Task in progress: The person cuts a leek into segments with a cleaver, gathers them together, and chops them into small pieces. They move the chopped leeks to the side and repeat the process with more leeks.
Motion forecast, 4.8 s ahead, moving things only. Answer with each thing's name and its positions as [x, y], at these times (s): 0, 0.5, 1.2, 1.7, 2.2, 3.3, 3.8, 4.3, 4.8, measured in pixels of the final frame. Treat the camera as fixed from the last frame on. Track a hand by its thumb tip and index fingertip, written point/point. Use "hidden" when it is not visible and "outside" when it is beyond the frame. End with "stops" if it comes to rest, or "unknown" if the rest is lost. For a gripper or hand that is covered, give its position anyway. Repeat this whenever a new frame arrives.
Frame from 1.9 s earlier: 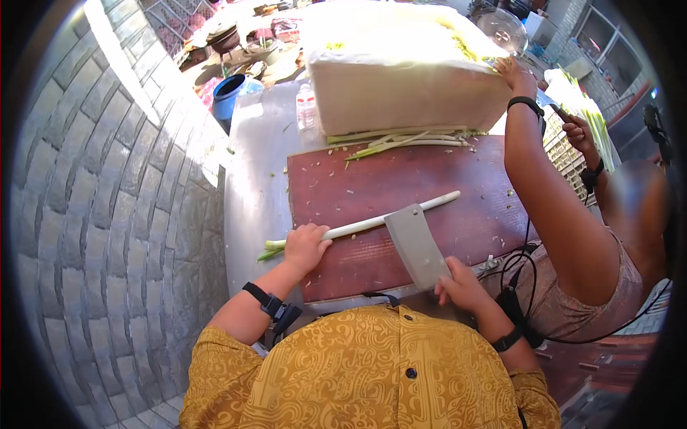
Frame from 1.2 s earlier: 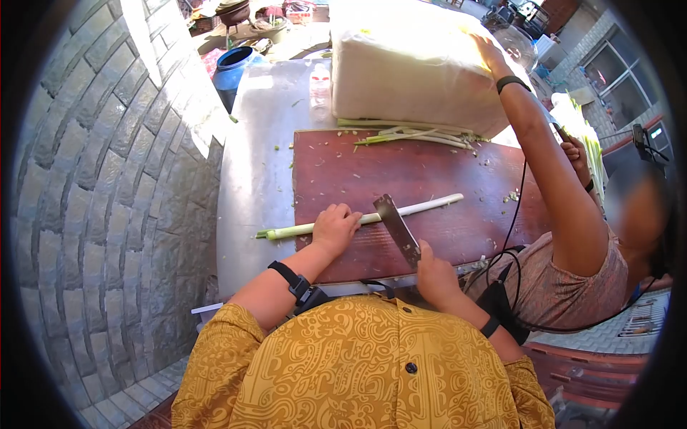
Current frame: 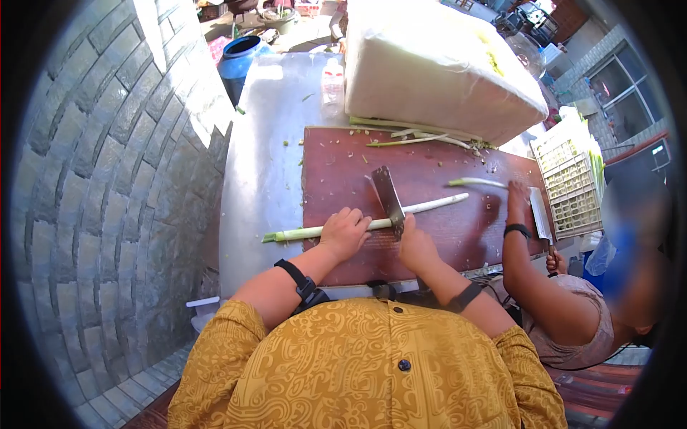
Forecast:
steel cleaver: [389, 199] [448, 230] [474, 253] [444, 239] [438, 240] [444, 255] [446, 251] [442, 246] [440, 247]
white and green leek: [370, 224] [364, 180] [392, 196] [374, 216] [378, 220] [383, 224] stops
left hand: [367, 232]/[370, 221] [396, 178]/[402, 167] [409, 212]/[424, 197] [377, 233]/[386, 209] [379, 233]/[388, 214] [382, 234]/[391, 215] [387, 234]/[395, 215] stops
right hand: [404, 240]/[409, 215] [452, 269]/[460, 248] [475, 287]/[478, 271] [444, 271]/[452, 253] [443, 271]/[449, 258] [451, 292]/[444, 295] [452, 287]/[446, 295] [447, 285]/[445, 293] [445, 284]/[440, 292]

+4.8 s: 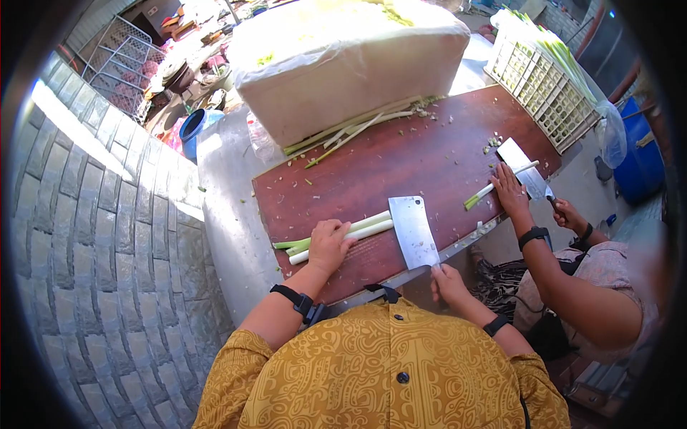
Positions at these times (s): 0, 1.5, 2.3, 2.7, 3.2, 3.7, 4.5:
steel cleaver: [413, 232] [392, 217] [375, 223] [378, 227] [390, 234] [379, 241] [366, 245]
white and green leek: [341, 236] [335, 237] [336, 238] [344, 232] [360, 237] [365, 232] [372, 233]
left hand: [353, 241]/[349, 224] [351, 240]/[348, 226] [353, 241]/[350, 229] [372, 236]/[365, 221] [380, 232]/[374, 221] [372, 234]/[374, 220] [371, 237]/[373, 224]
right hand: [433, 267]/[432, 276] [416, 246]/[422, 258] [391, 257]/[398, 270] [391, 261]/[397, 270] [395, 270]/[398, 267] [386, 280]/[387, 279] [367, 284]/[370, 284]

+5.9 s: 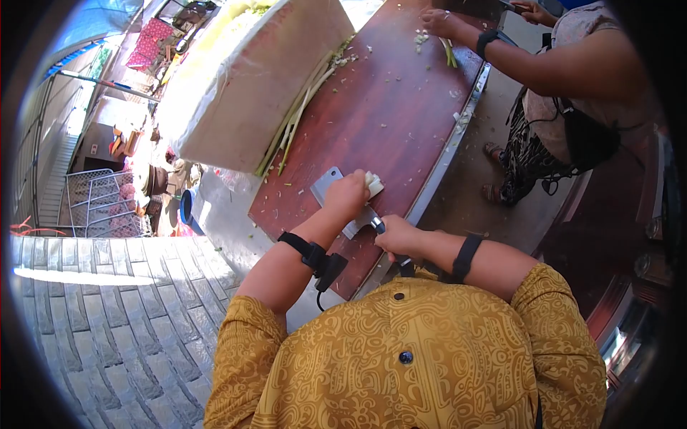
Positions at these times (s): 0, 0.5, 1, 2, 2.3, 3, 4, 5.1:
steel cleaver: [349, 212] [327, 203] [324, 201] [314, 195] [294, 211] [381, 155] [413, 153] [387, 146]
white and green leek: [367, 189] [385, 181] [389, 176] [391, 167] [399, 123] [324, 215] [335, 202] [332, 214]
left hand: [365, 188]/[359, 182] [380, 177]/[374, 172] [381, 171]/[377, 167] [385, 157]/[379, 155] [396, 128]/[391, 125] [288, 138]/[284, 136] [342, 222]/[318, 195] [338, 229]/[325, 214]
right hand: [378, 242]/[380, 241] [368, 246]/[372, 240] [365, 246]/[372, 235] [345, 246]/[361, 241] [343, 255]/[333, 229] [417, 211]/[422, 206] [451, 192]/[456, 186] [427, 174]/[434, 171]

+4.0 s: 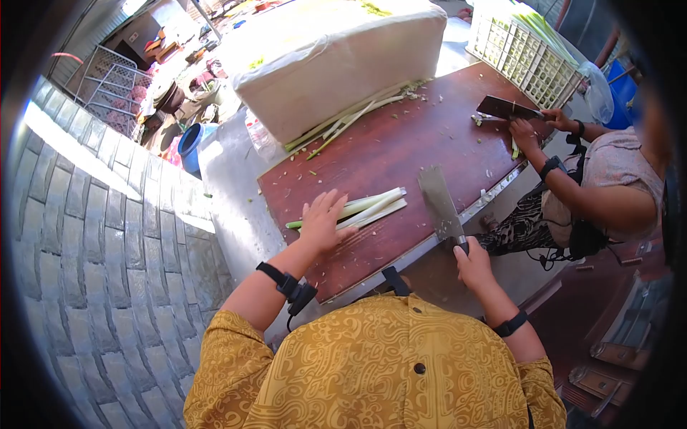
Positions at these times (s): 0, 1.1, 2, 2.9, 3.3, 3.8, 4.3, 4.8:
steel cleaver: [440, 204] [426, 188] [363, 222] [379, 175] [459, 193] [442, 197] [436, 193] [452, 195]
white and green leek: [356, 210] [348, 219] [341, 221] [305, 199] [345, 164] [385, 190] [385, 202] [382, 203]
left hand: [354, 231]/[344, 197] [346, 235]/[342, 216] [337, 234]/[337, 228] [310, 202]/[307, 197] [348, 163]/[344, 155] [393, 216]/[387, 175] [392, 178]/[381, 166] [390, 184]/[393, 176]
right hand: [456, 249]/[461, 246] [447, 226]/[453, 226] [389, 252]/[396, 247] [402, 212]/[401, 205] [473, 233]/[468, 228] [461, 233]/[461, 231] [456, 225]/[457, 223] [471, 227]/[471, 225]

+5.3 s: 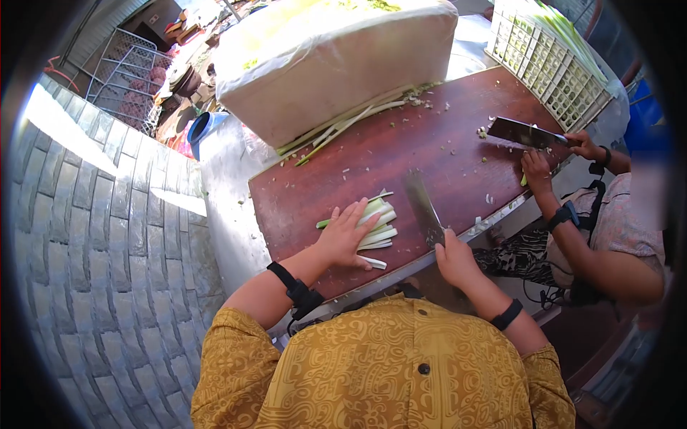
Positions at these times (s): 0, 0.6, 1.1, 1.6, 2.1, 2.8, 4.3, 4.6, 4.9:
steel cleaver: [424, 209] [384, 205] [389, 203] [353, 218] [354, 219] [347, 224] [354, 223] [347, 225] [349, 226]
white and green leek: [367, 223] [356, 222] [346, 216] [331, 227] [324, 229] stops
left hand: [365, 269]/[379, 214] [368, 247]/[357, 203] [357, 233]/[347, 203] [339, 243]/[326, 210] [340, 241]/[322, 211] stops
right hand: [437, 246]/[445, 237] [411, 236]/[417, 227] [417, 231]/[423, 224] [380, 246]/[384, 240] [375, 251]/[380, 245] [370, 252]/[377, 246] [375, 257]/[381, 250] stops

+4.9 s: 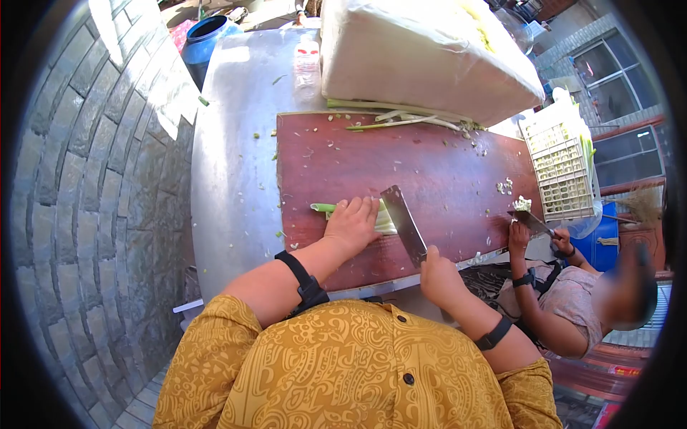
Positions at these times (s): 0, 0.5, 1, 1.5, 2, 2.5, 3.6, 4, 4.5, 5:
steel cleaver: [405, 225] [389, 199] [404, 218] [405, 223] [402, 205] [386, 204] [398, 225] [393, 218] [403, 198] [394, 221]
right hand: [424, 264]/[430, 260] [403, 238]/[411, 233] [420, 259]/[429, 253] [423, 259]/[429, 252] [418, 246]/[425, 239] [404, 239]/[411, 232] [415, 265]/[424, 260] [410, 256]/[418, 249] [414, 235]/[421, 229] [411, 259]/[418, 251]

